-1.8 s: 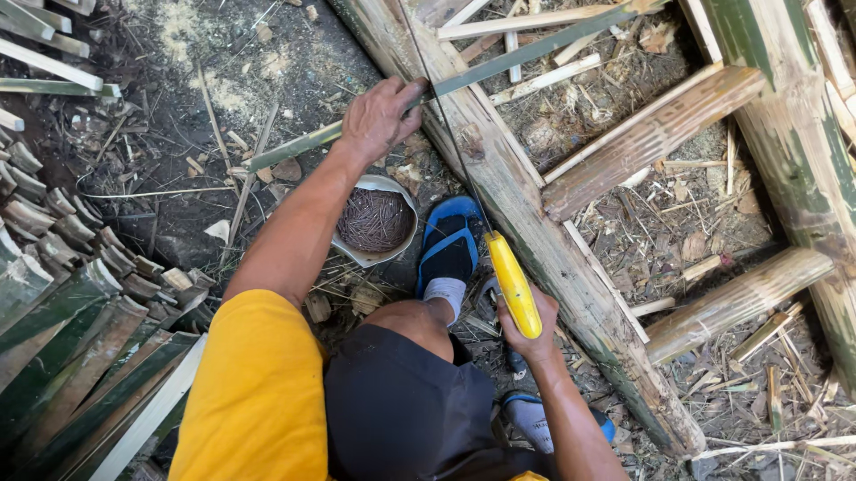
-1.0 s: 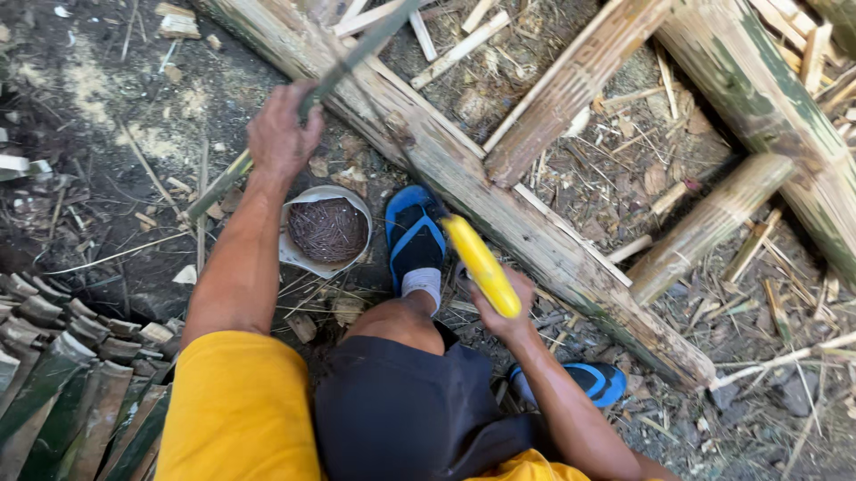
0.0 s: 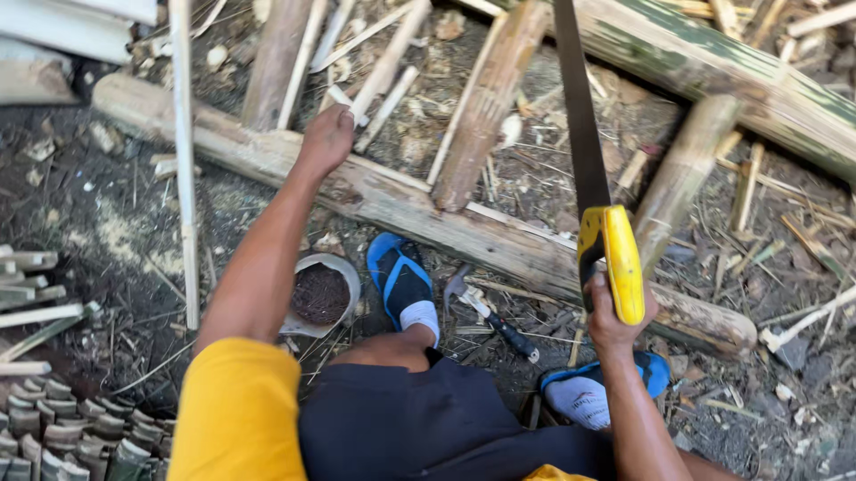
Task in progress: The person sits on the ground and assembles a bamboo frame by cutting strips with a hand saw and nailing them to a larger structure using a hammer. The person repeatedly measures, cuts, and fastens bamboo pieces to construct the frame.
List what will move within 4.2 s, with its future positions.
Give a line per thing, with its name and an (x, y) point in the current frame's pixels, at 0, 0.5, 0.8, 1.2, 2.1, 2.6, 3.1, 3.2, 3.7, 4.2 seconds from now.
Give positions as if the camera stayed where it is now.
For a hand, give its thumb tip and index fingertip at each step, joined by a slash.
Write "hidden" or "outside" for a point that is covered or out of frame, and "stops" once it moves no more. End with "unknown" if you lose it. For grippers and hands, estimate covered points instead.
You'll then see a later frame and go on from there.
yellow-handled hand saw: (610, 238) (726, 224) (719, 202) (691, 202) (672, 206) (677, 188) (685, 162) (683, 168) (674, 177) (667, 178)
short bamboo strip: (385, 67) (642, 131) (648, 164) (633, 174) (621, 129) (503, 134) (534, 62) (534, 67) (520, 105) (515, 98)
left hand: (353, 114)/(348, 104) (675, 116)/(671, 106) (689, 117)/(675, 97) (659, 131)/(654, 123) (652, 90)/(641, 71) (543, 49)/(538, 25) (553, 46)/(535, 39) (558, 44)/(535, 44) (550, 54)/(531, 66) (546, 51)/(527, 67)
right hand: (602, 276)/(603, 276) (696, 264)/(715, 255) (681, 228)/(698, 223) (661, 221)/(675, 225) (642, 222)/(661, 219) (641, 208)/(659, 203) (642, 200)/(670, 180) (640, 206)/(669, 186) (635, 208)/(658, 196) (625, 212)/(652, 203)

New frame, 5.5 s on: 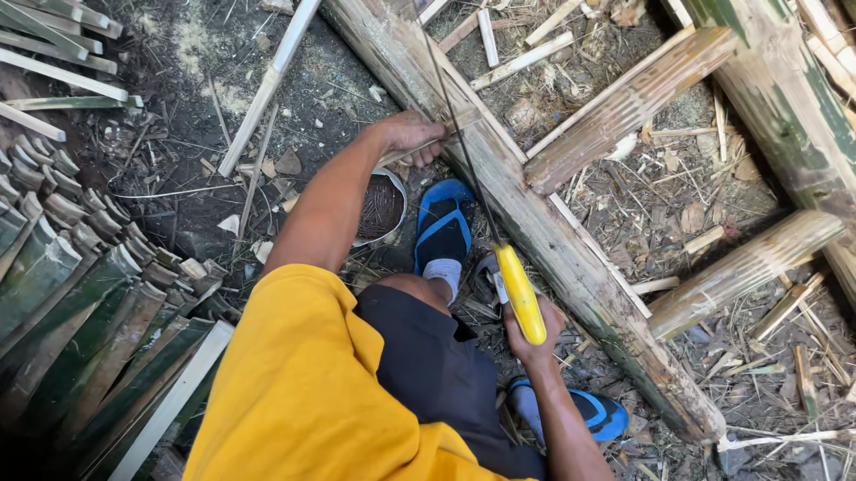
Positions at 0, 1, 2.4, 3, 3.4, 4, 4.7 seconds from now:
yellow-handled hand saw: (515, 278) (522, 313) (513, 261) (546, 343) (524, 277) (519, 254) (509, 228)
short bamboo strip: (408, 147) (393, 146) (411, 145) (416, 143) (413, 144) (424, 133) (423, 134)
left hand: (446, 132)/(434, 154) (450, 115)/(421, 133) (461, 113)/(431, 136) (463, 114)/(436, 127) (461, 112)/(431, 134) (461, 107)/(434, 134) (458, 121)/(427, 148)
right hand: (511, 308)/(522, 311) (517, 340)/(521, 328) (512, 302)/(523, 289) (535, 360)/(542, 346) (521, 315)/(533, 310) (515, 295)/(528, 288) (507, 254)/(517, 256)

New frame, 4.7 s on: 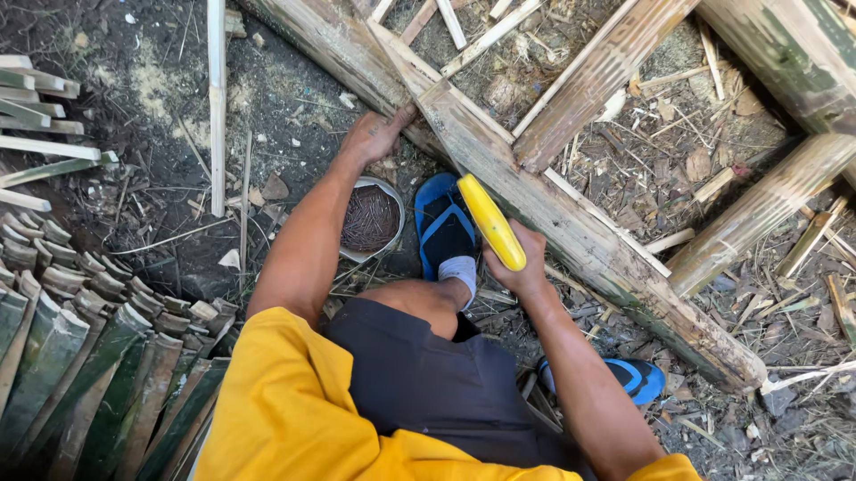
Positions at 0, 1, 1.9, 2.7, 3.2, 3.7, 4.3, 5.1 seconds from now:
yellow-handled hand saw: (484, 210) (497, 197) (512, 267) (516, 259) (548, 294) (486, 217) (506, 222) (505, 240)
short bamboo strip: (381, 131) (302, 18) (364, 149) (365, 151) (354, 140) (357, 139) (373, 140) (427, 91)
left hand: (413, 110)/(390, 143) (338, 44)/(328, 18) (419, 107)/(398, 139) (418, 112)/(396, 129) (408, 98)/(384, 122) (404, 100)/(386, 118) (368, 119)/(371, 148) (410, 100)/(391, 137)
right hand: (487, 237)/(498, 237) (492, 223)/(496, 218) (511, 299)/(515, 294) (506, 285)/(512, 276) (543, 324)/(545, 315) (489, 249)/(496, 248) (503, 250)/(506, 244) (502, 271)/(503, 264)

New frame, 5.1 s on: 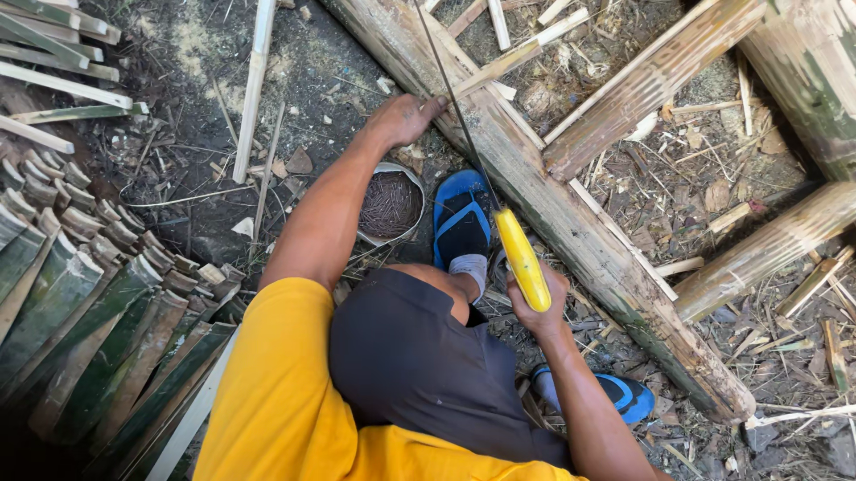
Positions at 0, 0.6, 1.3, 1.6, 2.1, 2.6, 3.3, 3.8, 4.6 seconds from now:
yellow-handled hand saw: (518, 246) (495, 208) (535, 297) (491, 172) (533, 280) (522, 278) (541, 307) (534, 280) (511, 217)
short bamboo strip: (461, 88) (462, 89) (469, 79) (476, 87) (351, 84) (380, 148) (394, 137) (395, 132) (404, 130)
left hand: (444, 95)/(418, 129) (440, 99)/(418, 130) (440, 97)/(416, 126) (446, 102)/(422, 121) (384, 82)/(380, 66) (424, 104)/(412, 109) (442, 98)/(427, 127) stops
right hand: (510, 277)/(513, 270) (494, 248)/(501, 244) (524, 320)/(528, 308) (486, 218)/(493, 213) (520, 302)/(527, 293) (516, 299)/(520, 292) (538, 337)/(539, 327) (531, 312)/(534, 302) (512, 253)/(517, 243)

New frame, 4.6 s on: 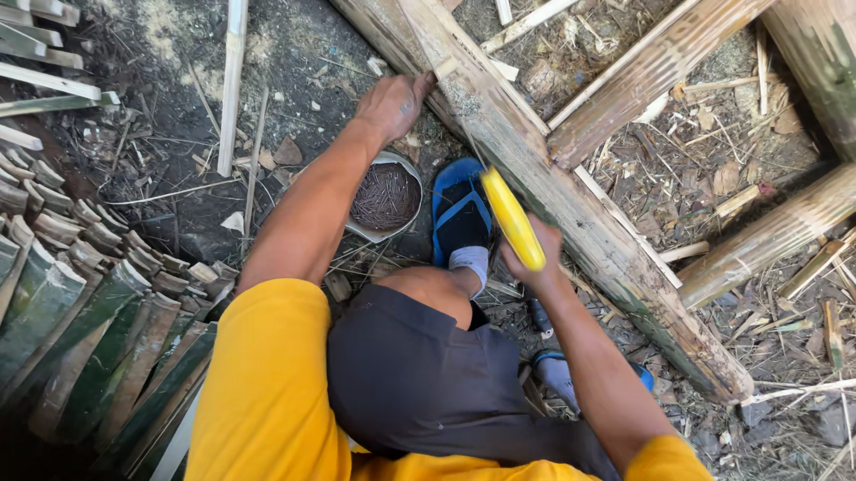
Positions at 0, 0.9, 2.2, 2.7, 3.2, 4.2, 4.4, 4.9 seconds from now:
yellow-handled hand saw: (506, 206) (632, 41) stops
claw hammer: (532, 301) (532, 301) (548, 194) (559, 206) (566, 197) (509, 160) (506, 130) (550, 198)
short bamboo strip: (388, 114) (493, 107) (499, 134) (499, 134) (509, 129) (516, 139) (516, 140) (519, 160)
left hand: (428, 73)/(414, 115) (536, 173)/(564, 170) (396, 192)/(397, 188) (459, 90)/(464, 87) (478, 84)/(482, 84) (481, 97)/(486, 97) (479, 98)/(485, 96) (465, 113)/(469, 98)
right hand: (507, 242)/(512, 231) (570, 234)/(576, 231) (557, 196)/(563, 171) (569, 206)/(573, 185) (574, 203)/(576, 189) (516, 182)/(531, 159) (524, 174)/(536, 156) (544, 222)/(562, 210)

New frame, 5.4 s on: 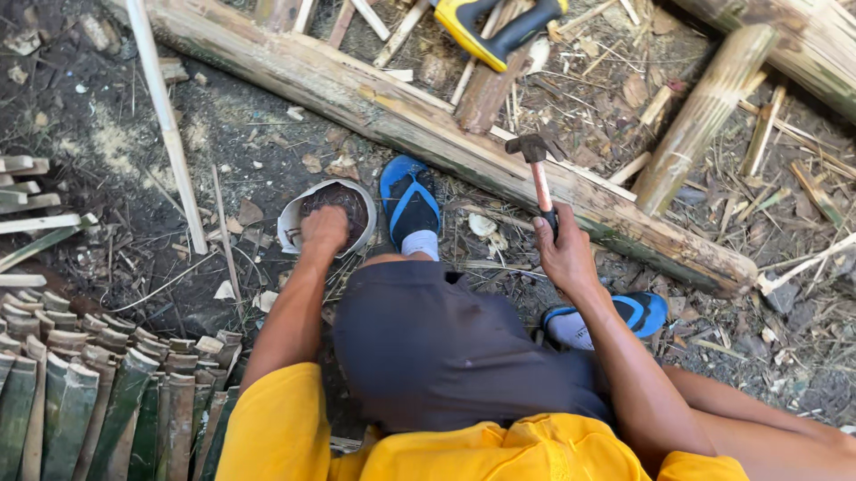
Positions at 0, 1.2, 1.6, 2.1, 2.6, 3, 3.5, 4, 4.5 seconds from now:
claw hammer: (540, 184) (574, 208) (567, 209) (584, 234) (521, 173) (505, 187) (515, 192) stops
left hand: (341, 220)/(338, 220) (513, 159)/(516, 154) (513, 166)/(515, 158) (512, 167)/(513, 161) (378, 189)/(370, 184) (348, 225)/(349, 226) (412, 131)/(422, 119) (449, 115)/(450, 112) (449, 117)/(451, 114)
right hand: (538, 219)/(549, 207) (573, 246)/(579, 227) (565, 244)/(574, 223) (566, 246)/(573, 225) (520, 209)/(534, 187) (505, 224)/(514, 205) (514, 223)/(525, 210) stops

